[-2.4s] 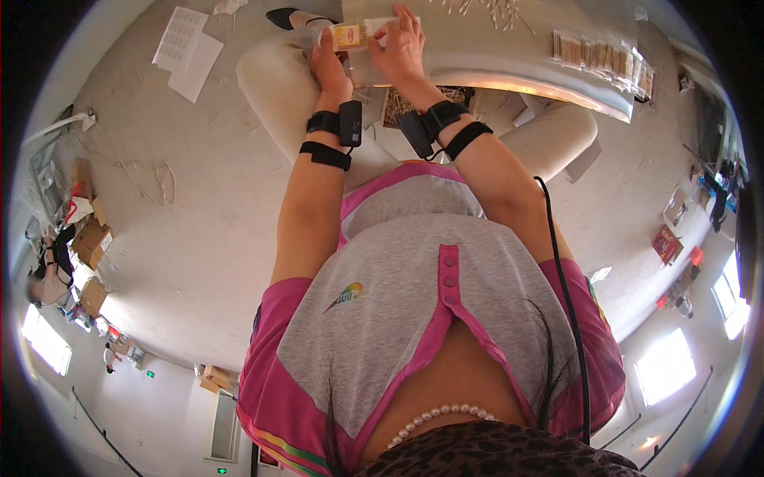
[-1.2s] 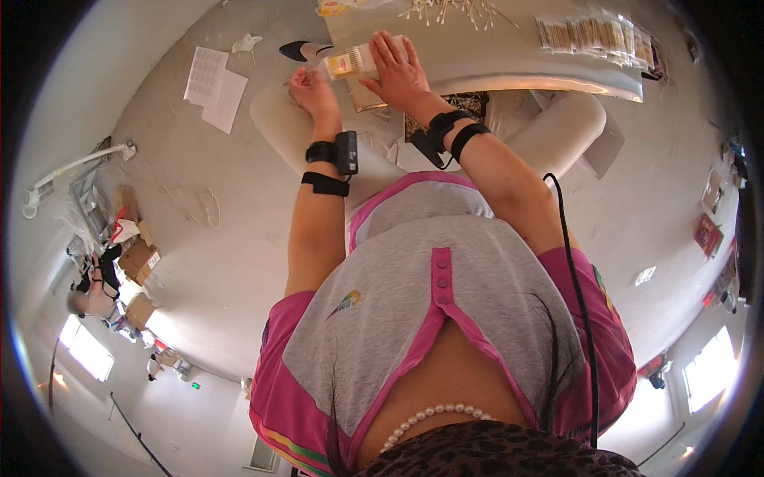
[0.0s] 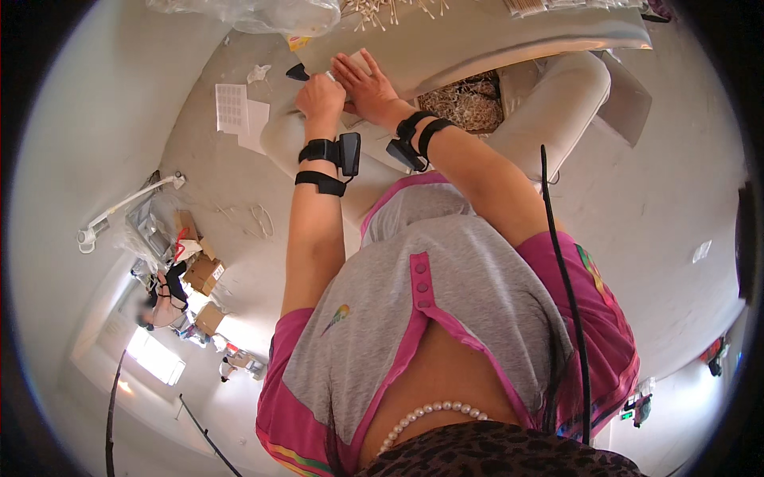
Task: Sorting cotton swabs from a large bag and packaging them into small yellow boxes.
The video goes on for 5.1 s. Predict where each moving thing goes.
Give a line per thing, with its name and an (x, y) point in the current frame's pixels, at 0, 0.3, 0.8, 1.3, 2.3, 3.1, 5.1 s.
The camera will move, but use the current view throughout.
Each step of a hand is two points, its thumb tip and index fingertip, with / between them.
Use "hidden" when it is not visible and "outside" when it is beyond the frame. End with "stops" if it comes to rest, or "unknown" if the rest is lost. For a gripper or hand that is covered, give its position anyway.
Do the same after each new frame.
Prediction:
small clear packet of cotton swabs with yellow label: (330, 76) (329, 80) (305, 96) (321, 82) (322, 86) stops
left hand: (335, 83)/(324, 86) (335, 83)/(323, 86) (335, 82)/(325, 85) (328, 85)/(322, 88) (329, 89)/(324, 92) (355, 83)/(333, 78) (349, 80)/(340, 83)
right hand: (341, 104)/(333, 66) (342, 104)/(333, 71) (338, 105)/(327, 74) (338, 96)/(326, 70) (342, 87)/(321, 80) (350, 73)/(323, 79) (360, 85)/(339, 70)

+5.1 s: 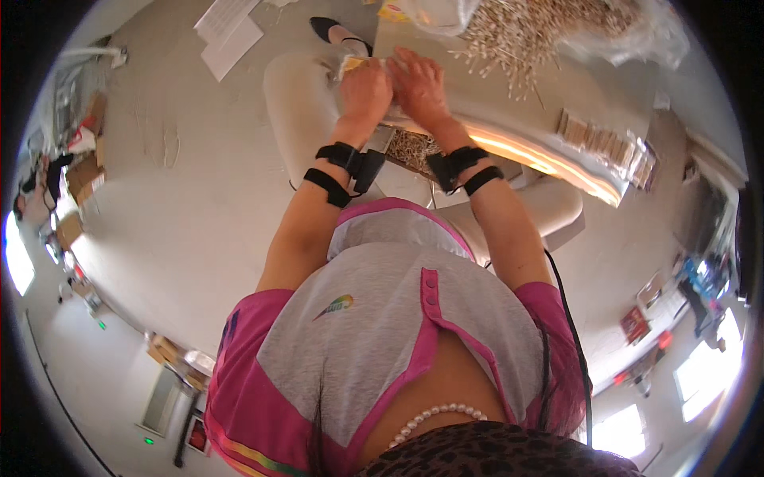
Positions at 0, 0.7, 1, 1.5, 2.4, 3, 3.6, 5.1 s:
left hand: (386, 76)/(375, 72) (373, 71)/(369, 69) (371, 71)/(368, 70) (369, 71)/(367, 70) (370, 69)/(368, 68) (374, 90)/(357, 85) (340, 54)/(348, 42) (348, 56)/(359, 53)
right hand: (390, 87)/(386, 61) (370, 94)/(378, 62) (373, 91)/(381, 62) (373, 91)/(378, 61) (371, 97)/(376, 62) (387, 73)/(383, 49) (381, 76)/(369, 53) (386, 62)/(398, 63)

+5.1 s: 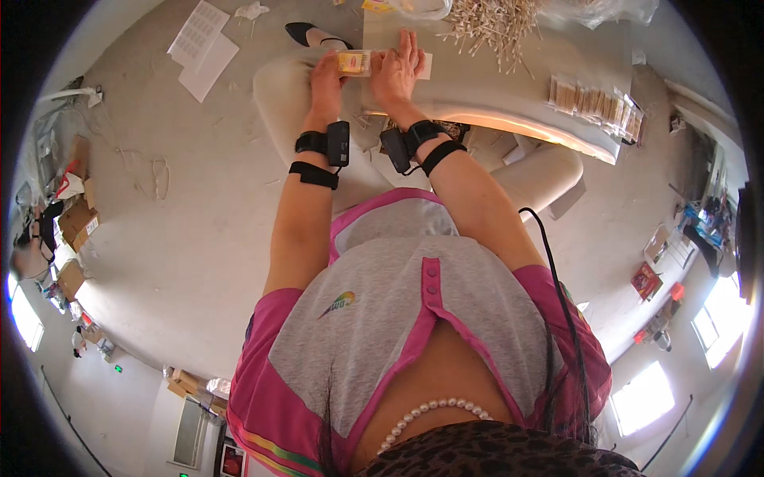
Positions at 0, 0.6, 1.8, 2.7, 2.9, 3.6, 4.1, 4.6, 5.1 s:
small clear packet of cotton swabs with yellow label: (352, 63) (356, 63) (353, 66) (345, 76) (345, 77) (350, 73) stops
left hand: (334, 54)/(344, 50) (332, 51)/(350, 49) (329, 49)/(351, 44) (354, 68)/(342, 71) (353, 70)/(342, 71) (327, 64)/(341, 60) (333, 60)/(342, 60) (329, 64)/(338, 65) (328, 63)/(336, 65)
right hand: (372, 55)/(383, 55) (378, 60)/(384, 54) (376, 55)/(385, 52) (375, 81)/(385, 77) (374, 82)/(384, 78) (378, 80)/(368, 57) (381, 77)/(375, 60) (371, 74)/(371, 62) (371, 67)/(374, 59)

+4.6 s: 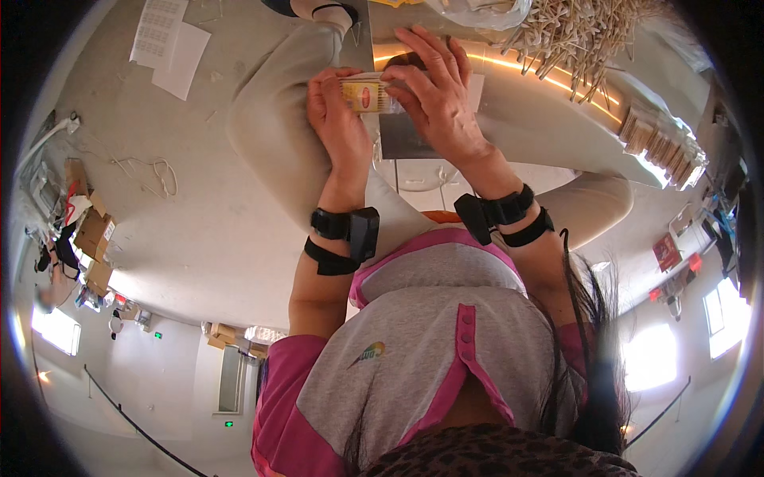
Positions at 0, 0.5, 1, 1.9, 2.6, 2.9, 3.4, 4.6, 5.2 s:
small clear packet of cotton swabs with yellow label: (368, 95) (366, 94) (368, 91) (367, 81) (366, 66) (372, 65) (365, 65) stops
left hand: (329, 75)/(342, 72) (328, 74)/(340, 72) (328, 68)/(343, 68) (322, 70)/(346, 55) (324, 59)/(348, 37) (327, 55)/(350, 32) (322, 54)/(348, 31) (310, 61)/(341, 30) (307, 66)/(324, 30)
right hand: (393, 89)/(394, 75) (393, 80)/(398, 69) (405, 77)/(401, 69) (387, 132)/(400, 82) (383, 111)/(402, 58) (385, 96)/(406, 45) (382, 101)/(395, 51) (372, 114)/(397, 57) (372, 110)/(397, 48)

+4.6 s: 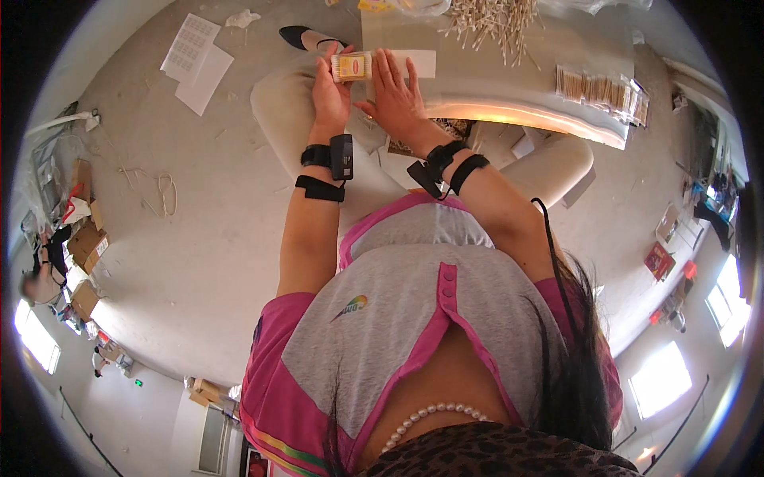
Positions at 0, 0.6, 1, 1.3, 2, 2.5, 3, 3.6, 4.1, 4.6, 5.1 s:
small clear packet of cotton swabs with yellow label: (352, 67) (351, 67) (352, 66) (351, 66) (270, 66) (377, 29) (543, 18) (568, 50) (539, 93) (553, 99) (534, 87)
left hand: (315, 59)/(337, 44) (313, 59)/(325, 43) (325, 63)/(329, 45) (328, 63)/(329, 46) (252, 68)/(247, 54) (343, 29)/outside (556, 32)/outside (571, 68)/(560, 7) (574, 144)/(597, 100) (579, 149)/(593, 136) (554, 131)/(579, 113)

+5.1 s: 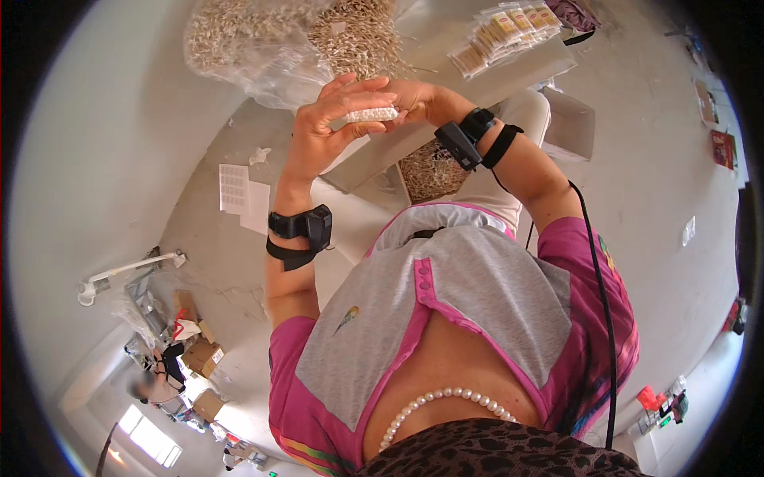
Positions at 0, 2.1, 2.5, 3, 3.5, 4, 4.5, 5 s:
small clear packet of cotton swabs with yellow label: (371, 114) (391, 124) stops
left hand: (384, 133)/(388, 106) (383, 121)/(385, 118) stops
right hand: (360, 107)/(371, 114) (396, 118)/(392, 116) stops

